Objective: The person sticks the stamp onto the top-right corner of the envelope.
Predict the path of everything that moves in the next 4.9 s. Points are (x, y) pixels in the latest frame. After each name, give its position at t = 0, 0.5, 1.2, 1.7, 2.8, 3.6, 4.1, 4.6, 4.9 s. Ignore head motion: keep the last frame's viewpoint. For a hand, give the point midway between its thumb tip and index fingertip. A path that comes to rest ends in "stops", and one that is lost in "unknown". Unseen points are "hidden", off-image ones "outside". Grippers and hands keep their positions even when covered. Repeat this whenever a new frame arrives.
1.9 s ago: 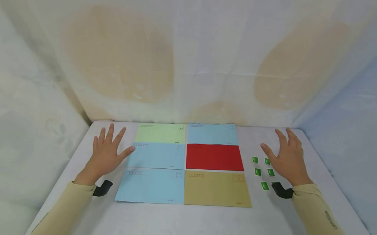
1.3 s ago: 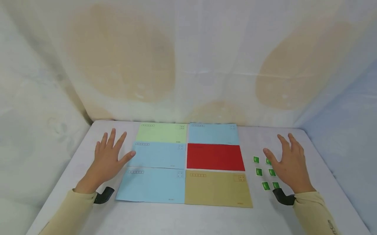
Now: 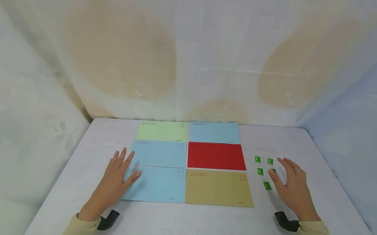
green postage stamp: (267, 186) (267, 186) (267, 186) (267, 186) (269, 188) (263, 178) (256, 174) (246, 170) (238, 170)
left hand: (140, 163) (142, 171) (141, 178) (141, 183) stops
right hand: (278, 166) (275, 175) (272, 182) (273, 184) (275, 186) (273, 177) (263, 172) (253, 168) (244, 168)

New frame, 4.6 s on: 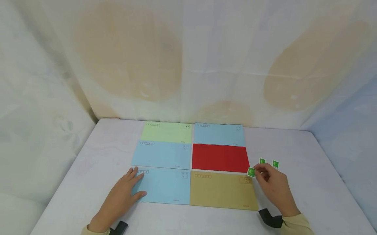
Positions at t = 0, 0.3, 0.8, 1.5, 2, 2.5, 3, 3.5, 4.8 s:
green postage stamp: (252, 172) (243, 172) (235, 171) (225, 170) (219, 171) (210, 170) (203, 172) (197, 172) (182, 173)
right hand: (258, 171) (249, 171) (241, 170) (230, 169) (224, 170) (215, 170) (207, 171) (200, 171) (185, 171)

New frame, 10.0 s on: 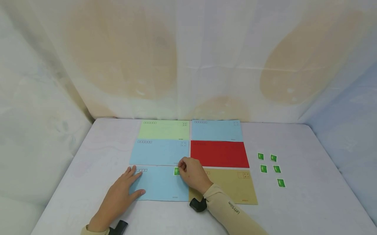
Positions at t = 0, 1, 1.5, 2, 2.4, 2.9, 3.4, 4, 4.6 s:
left hand: (145, 183) (145, 184) (145, 184) (145, 184) (145, 184) (145, 184) (147, 184) (155, 184) (174, 181)
right hand: (182, 169) (181, 169) (181, 169) (185, 170) (191, 170) (204, 166) (216, 165) (231, 168) (250, 169)

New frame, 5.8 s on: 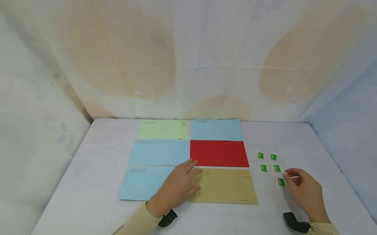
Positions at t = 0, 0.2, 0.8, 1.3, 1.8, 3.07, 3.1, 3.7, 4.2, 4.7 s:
green postage stamp: (282, 182) (282, 182) (282, 182) (282, 182) (282, 182) (283, 183) (283, 182) (283, 180) (273, 174) (261, 170)
left hand: (203, 180) (207, 182) (210, 186) (209, 190) stops
right hand: (290, 174) (290, 176) (288, 179) (288, 180) (287, 180) (290, 181) (290, 181) (291, 178) (281, 172) (267, 168)

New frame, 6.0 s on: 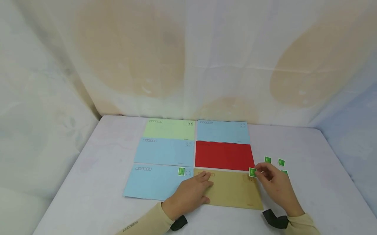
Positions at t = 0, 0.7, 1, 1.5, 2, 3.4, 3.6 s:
green postage stamp: (253, 172) (250, 174) (248, 175) stops
right hand: (259, 170) (256, 172) (254, 173) (251, 174) stops

